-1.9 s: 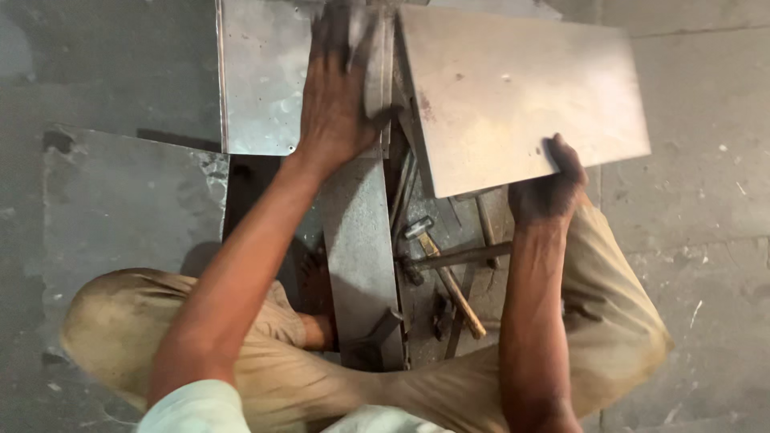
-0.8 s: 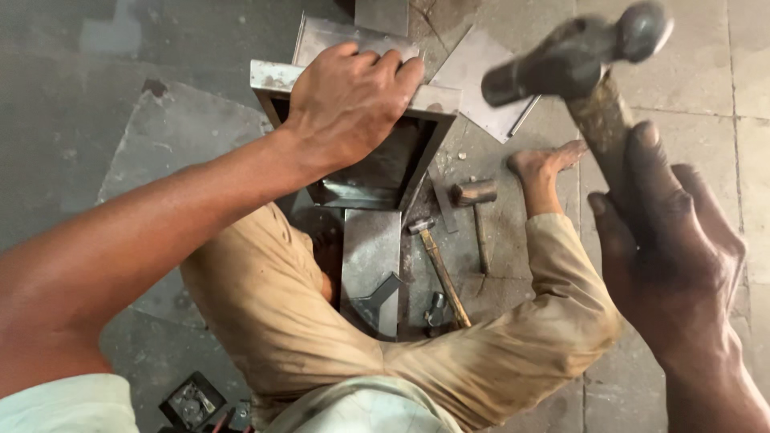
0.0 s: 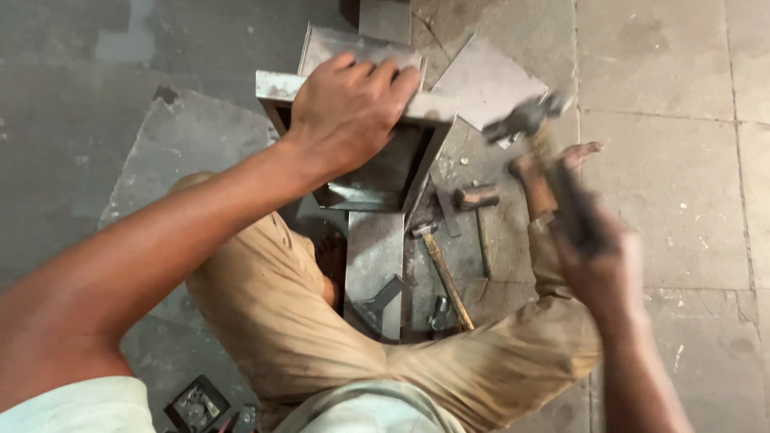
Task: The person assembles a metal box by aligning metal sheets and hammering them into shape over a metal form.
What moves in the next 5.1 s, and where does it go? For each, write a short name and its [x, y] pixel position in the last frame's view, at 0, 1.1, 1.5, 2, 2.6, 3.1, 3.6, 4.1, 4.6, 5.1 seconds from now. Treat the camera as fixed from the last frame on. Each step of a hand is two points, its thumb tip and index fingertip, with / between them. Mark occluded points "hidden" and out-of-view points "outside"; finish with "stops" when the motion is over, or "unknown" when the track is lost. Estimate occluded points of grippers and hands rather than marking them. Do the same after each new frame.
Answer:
long rectangular metal tray panel: [361, 147] [536, 125] [491, 125] [481, 140] [481, 144] [484, 143] [514, 163] [506, 153] stops
square metal sheet with folded edge: [359, 51] [363, 95] [369, 90] [369, 90] [369, 90] [369, 90] [410, 72] [335, 177] [336, 165] [335, 157]
ball-peen hammer: [550, 166] [440, 231] [440, 231] [440, 231] [440, 231] [440, 231] [440, 231] [454, 243] [461, 121] [422, 160]
left hand: [388, 97]/[400, 78] [408, 109]/[399, 69] [393, 128]/[388, 103] [406, 133]/[385, 108] [407, 133]/[388, 105] [397, 129]/[379, 99] [354, 70]/[340, 57] [285, 182]/[313, 175] [379, 209]/[380, 147] [378, 206]/[378, 144]
right hand: [554, 227]/[569, 189] [530, 160]/[528, 152] [501, 160]/[498, 151] [486, 165]/[485, 161] [483, 168]/[481, 165] [492, 169]/[490, 165] [519, 193]/[516, 195] [451, 258]/[452, 251] [444, 167]/[456, 143] [427, 189]/[433, 164]

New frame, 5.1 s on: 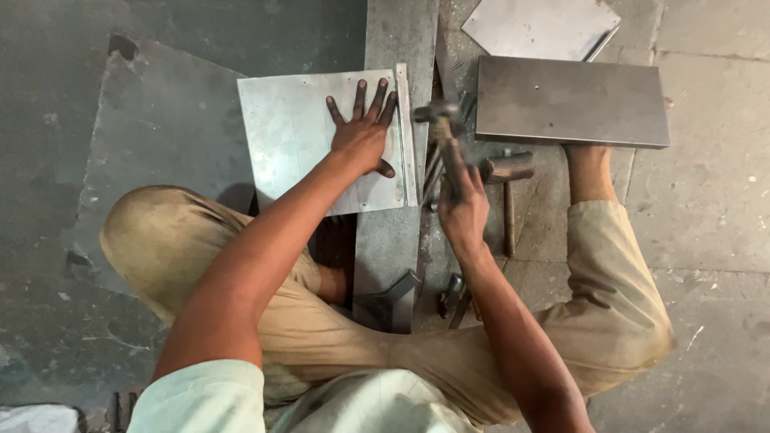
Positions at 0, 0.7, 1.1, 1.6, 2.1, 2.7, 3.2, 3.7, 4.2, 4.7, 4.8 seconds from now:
long rectangular metal tray panel: [571, 102] [571, 102] [563, 120] [559, 56] [551, 80] [538, 98] [547, 95] [614, 141] [660, 149] [580, 113] [556, 114]
square metal sheet with folded edge: [327, 142] [337, 96] [330, 122] [330, 122] [330, 122] [330, 122] [330, 122] [340, 102] [373, 74] [346, 108] [345, 113]
ball-peen hammer: [449, 147] [449, 249] [486, 253] [720, 196] [673, 193] [645, 212] [457, 275] stops
left hand: [390, 181]/[392, 93] [398, 70]/[397, 62] [483, 118]/[463, 126] [610, 74]/[559, 77] [598, 102]/[543, 91] [583, 112]/[517, 87] [567, 97]/[552, 101] [332, 158]/[364, 114] [378, 22]/outside [427, 112]/[409, 69] [426, 107]/[414, 70]
right hand: [453, 169]/[464, 135] [457, 266]/[460, 243] [495, 279]/[506, 257] [674, 243]/[751, 199] [660, 235]/[709, 183] [633, 253]/[675, 216] [504, 241]/[493, 217] [605, 188]/[604, 177] [623, 209]/[623, 192] [561, 160]/[561, 142] [547, 155]/[545, 138]

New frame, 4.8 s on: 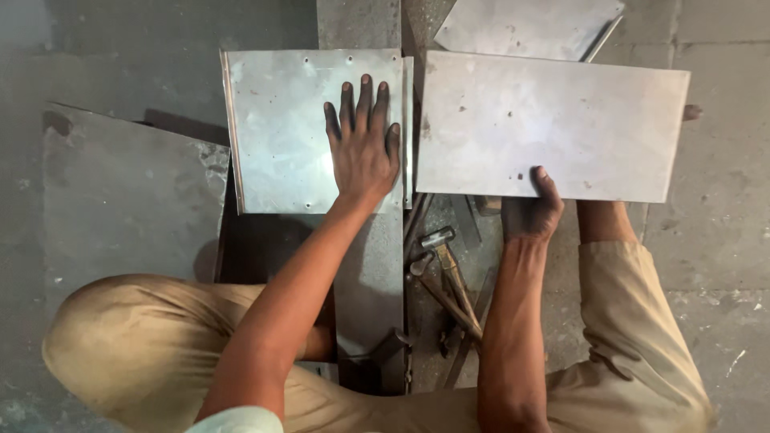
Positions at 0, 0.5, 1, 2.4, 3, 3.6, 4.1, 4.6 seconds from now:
long rectangular metal tray panel: [550, 126] [527, 113] [526, 124] [526, 151] [526, 151] [526, 151] [562, 137] [519, 108]
ball-peen hammer: [448, 298] [448, 298] [448, 298] [457, 277] [452, 150] [422, 248] stops
left hand: [400, 124]/[383, 83] [410, 117]/[383, 74] [410, 119]/[383, 79] [375, 113]/[366, 76] [370, 113]/[364, 75] [392, 122]/[386, 76] [399, 125]/[374, 80] [399, 114]/[373, 73]
right hand: [542, 171]/[540, 149] [522, 161]/[516, 142] [521, 162]/[513, 147] [433, 281]/[442, 257] [419, 180]/[432, 148] [473, 223]/[481, 223] [566, 172]/[559, 161] [519, 151]/[515, 143]

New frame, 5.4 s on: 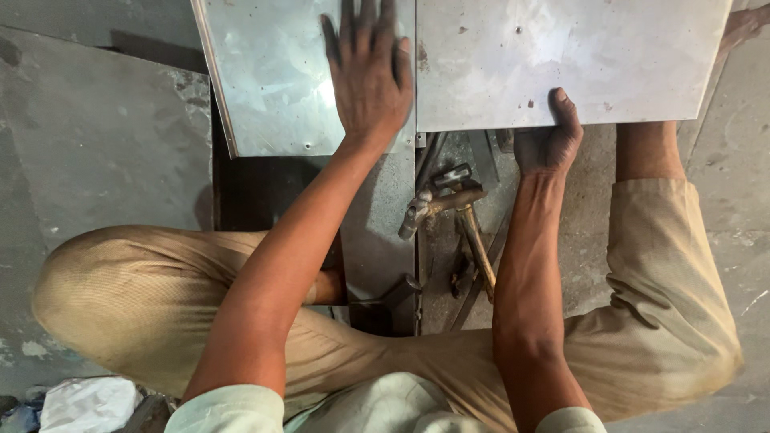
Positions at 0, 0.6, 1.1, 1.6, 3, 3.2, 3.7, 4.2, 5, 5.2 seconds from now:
long rectangular metal tray panel: [565, 58] [565, 51] [567, 56] [571, 57] [567, 60] [569, 62] [698, 142] outside outside outside
ball-peen hammer: [443, 203] [443, 203] [443, 203] [443, 203] [443, 203] [443, 203] [443, 203] [477, 170] [479, 299] [467, 298]
left hand: [403, 40]/outside [414, 41]/outside [419, 43]/outside [402, 37]/outside [390, 35]/outside [389, 38]/outside [458, 138]/[450, 62] [28, 351]/outside [328, 370]/[311, 321] [327, 369]/[313, 316]
right hand: [562, 95]/[554, 79] [560, 98]/[554, 74] [559, 100]/[551, 85] [559, 98]/[552, 80] [551, 101]/[544, 88] [553, 98]/[546, 89] [631, 125]/[609, 87] [473, 188]/[486, 154] [463, 337]/[480, 281] [462, 327]/[470, 284]

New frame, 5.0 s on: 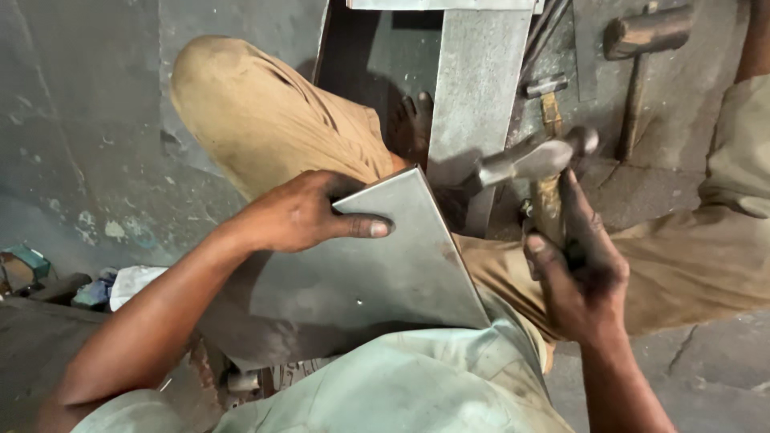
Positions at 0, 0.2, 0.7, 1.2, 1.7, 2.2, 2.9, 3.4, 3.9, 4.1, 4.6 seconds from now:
long rectangular metal tray panel: [355, 274] [354, 277] [365, 265] [374, 250] [369, 242] [369, 253] [359, 272] [330, 242] outside outside [687, 20]
ball-peen hammer: [547, 198] [532, 202] [554, 224] [559, 239] [561, 257] [518, 248] [503, 214] [544, 214] [576, 165] stops
left hand: [383, 239]/[368, 211] [382, 238]/[371, 206] [382, 229]/[370, 198] [379, 225]/[364, 196] [369, 219]/[354, 195] [381, 223]/[361, 196] [380, 236]/[365, 198] [344, 199]/[317, 173] outside outside outside
right hand: [520, 247]/[550, 184] [518, 246]/[535, 196] [531, 276]/[550, 218] [545, 286]/[559, 240] [553, 300]/[557, 279] [530, 288]/[541, 251] [502, 249]/[515, 193] [544, 249]/[545, 198] [531, 185]/[543, 141] outside [700, 56]/[696, 43]

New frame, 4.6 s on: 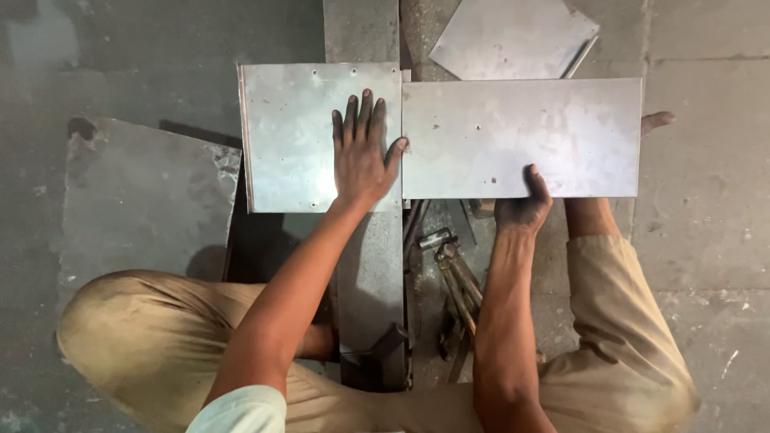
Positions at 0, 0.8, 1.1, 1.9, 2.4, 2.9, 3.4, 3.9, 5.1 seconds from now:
long rectangular metal tray panel: [521, 138] [523, 121] [521, 117] [582, 115] [714, 110] [551, 142] [530, 123] [534, 119] [538, 102]
left hand: [403, 134]/[377, 97] [405, 125]/[381, 88] [413, 127]/[378, 85] [407, 81]/[378, 44] [458, 42]/[464, 32] [410, 121]/[381, 89] [422, 122]/[384, 78] [419, 116]/[384, 75] unknown
right hand: [536, 165]/[532, 153] [530, 154]/[525, 140] [532, 150]/[524, 137] [587, 156]/[623, 120] unknown

